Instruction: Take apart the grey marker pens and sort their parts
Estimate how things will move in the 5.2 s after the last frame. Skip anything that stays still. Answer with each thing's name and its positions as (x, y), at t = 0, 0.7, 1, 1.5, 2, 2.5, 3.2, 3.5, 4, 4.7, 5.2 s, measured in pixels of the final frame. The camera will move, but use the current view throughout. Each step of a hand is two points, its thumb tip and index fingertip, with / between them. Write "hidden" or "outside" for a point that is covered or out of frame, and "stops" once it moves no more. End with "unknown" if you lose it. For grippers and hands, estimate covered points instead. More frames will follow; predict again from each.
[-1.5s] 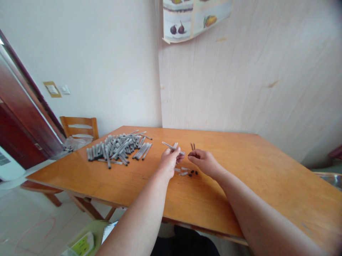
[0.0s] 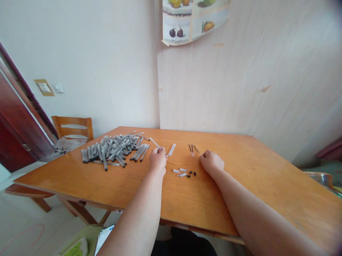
grey pen barrel: (156, 144) (156, 143) (159, 143) (167, 151) (168, 151) (171, 149) stops
grey marker pen: hidden hidden hidden hidden hidden hidden (137, 155) (138, 153) (140, 150) (190, 154) (197, 154)
left hand: (164, 148)/(165, 149) (164, 150)/(164, 149) (163, 153)/(159, 149) (161, 156)/(161, 157) (161, 157)/(162, 157) (164, 155)/(166, 152) (160, 154)/(160, 150) (144, 158)/(142, 156) (144, 159)/(141, 160) (181, 161)/(182, 160) (189, 162)/(190, 162)
right hand: (203, 157)/(204, 159) (199, 157)/(196, 157) (200, 156)/(197, 156) (201, 156)/(198, 157) (201, 156)/(197, 157) (201, 156)/(197, 157) (200, 157)/(197, 157) (200, 156)/(197, 157) (200, 156)/(197, 157) (203, 142)/(198, 149) (206, 141)/(205, 148)

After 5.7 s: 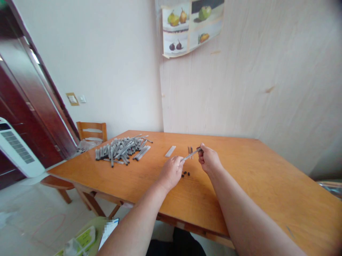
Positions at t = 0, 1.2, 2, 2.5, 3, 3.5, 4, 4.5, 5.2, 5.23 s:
grey marker pen: (188, 157) (164, 146) (160, 146) (166, 147) (162, 149) stops
translucent pen cap: (198, 150) (180, 166) hidden hidden hidden hidden hidden hidden hidden hidden
left hand: (184, 163)/(185, 163) (162, 155)/(163, 155) (165, 154)/(165, 154) (172, 156)/(173, 155) (170, 156)/(171, 156) stops
right hand: (200, 143)/(199, 149) (180, 164)/(181, 166) (178, 164)/(177, 167) (174, 160)/(177, 168) (175, 162)/(177, 166) stops

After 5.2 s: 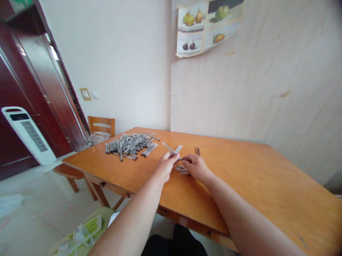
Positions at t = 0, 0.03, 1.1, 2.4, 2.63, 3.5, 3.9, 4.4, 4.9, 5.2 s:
grey marker pen: (169, 149) (169, 149) (167, 152) (160, 151) (164, 149) (167, 148) (167, 148) stops
small black pen tip: (181, 160) (181, 160) (190, 170) stops
thin ink refill: hidden hidden (179, 159) (202, 148) (206, 151) (204, 152) (201, 153) stops
left hand: (180, 155)/(177, 157) (180, 155)/(178, 157) (177, 153)/(175, 156) (169, 153)/(168, 154) (172, 156)/(170, 156) (175, 157)/(170, 155) (175, 157)/(171, 155) (174, 158)/(172, 155) (168, 157)/(168, 154) (167, 155)/(167, 154)
right hand: (183, 162)/(183, 164) (183, 162)/(183, 163) (192, 169)/(192, 171) (208, 156)/(208, 159) (210, 158)/(210, 161) (203, 158)/(202, 159) (201, 158)/(198, 157) (202, 158)/(201, 153) (205, 156)/(207, 154) (206, 157)/(207, 154)

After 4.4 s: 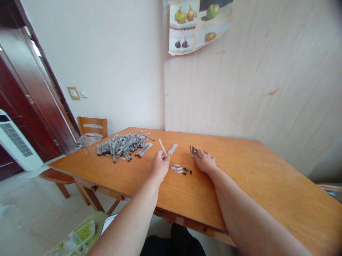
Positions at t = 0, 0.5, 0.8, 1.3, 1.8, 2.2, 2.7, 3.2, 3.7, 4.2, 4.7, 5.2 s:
grey marker pen: (162, 147) (164, 146) (165, 147) (169, 148) (170, 148) (169, 149) (169, 149) (169, 149) (169, 149) (169, 149) (169, 149) hidden
grey marker pen: hidden hidden hidden hidden hidden (142, 151) (141, 151) (140, 151) (170, 148) (187, 155) (185, 154) (174, 148)
translucent pen cap: hidden hidden hidden hidden hidden hidden hidden hidden (177, 143) (194, 150) (210, 147) (193, 156)
left hand: (169, 157)/(167, 155) (163, 157)/(163, 153) (162, 155)/(162, 153) (164, 153)/(165, 152) (165, 152)/(166, 151) (164, 153)/(165, 152) (142, 156)/(141, 154) (143, 156)/(140, 157) (162, 156)/(161, 156) (180, 162)/(181, 160) (179, 160)/(180, 162) (170, 156)/(171, 157)
right hand: (197, 156)/(196, 151) (200, 154)/(201, 152) (201, 155)/(202, 152) (201, 155)/(204, 151) (202, 155)/(204, 151) (202, 156)/(204, 152) (202, 156)/(203, 153) (202, 156)/(203, 154) (202, 148)/(201, 148) (197, 144)/(195, 149) (213, 141)/(210, 145) (192, 159)/(194, 161)

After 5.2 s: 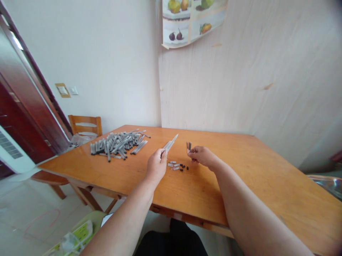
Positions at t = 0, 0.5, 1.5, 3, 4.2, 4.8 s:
grey marker pen: (170, 145) (170, 145) (162, 145) (160, 147) (160, 148) (156, 150)
translucent pen cap: (189, 153) (186, 161) hidden hidden hidden hidden
right hand: (188, 155)/(190, 157) (187, 162)/(188, 166) (172, 157)/(175, 163) (174, 158)/(175, 162) (175, 161)/(176, 161) (177, 163)/(178, 162)

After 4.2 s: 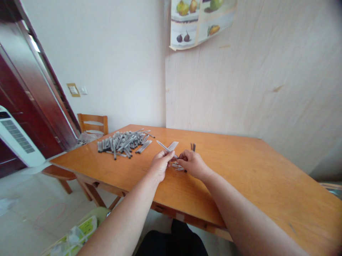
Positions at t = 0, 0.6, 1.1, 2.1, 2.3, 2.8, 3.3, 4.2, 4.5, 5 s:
grey marker pen: (165, 148) (162, 149) (160, 149) (161, 149) (161, 148) (160, 149) (160, 148) (157, 145) (158, 145) (161, 145)
small black pen tip: (177, 158) (180, 160) (190, 159) (180, 160) (181, 160) hidden hidden hidden hidden hidden
thin ink refill: hidden hidden hidden hidden hidden hidden (175, 159) (201, 149) (197, 150) (195, 149)
left hand: (175, 152)/(172, 155) (172, 151)/(170, 153) (170, 151)/(169, 154) (171, 151)/(170, 153) (172, 151)/(170, 153) (172, 151)/(170, 153) (171, 150)/(169, 153) (166, 151)/(165, 151) stops
right hand: (179, 161)/(180, 162) (181, 163)/(182, 162) (192, 163)/(193, 165) (184, 159)/(180, 158) (184, 159)/(180, 159) (187, 157)/(183, 157) (180, 159)/(181, 162) (204, 153)/(206, 157) (202, 155)/(202, 158) (201, 156)/(197, 155)

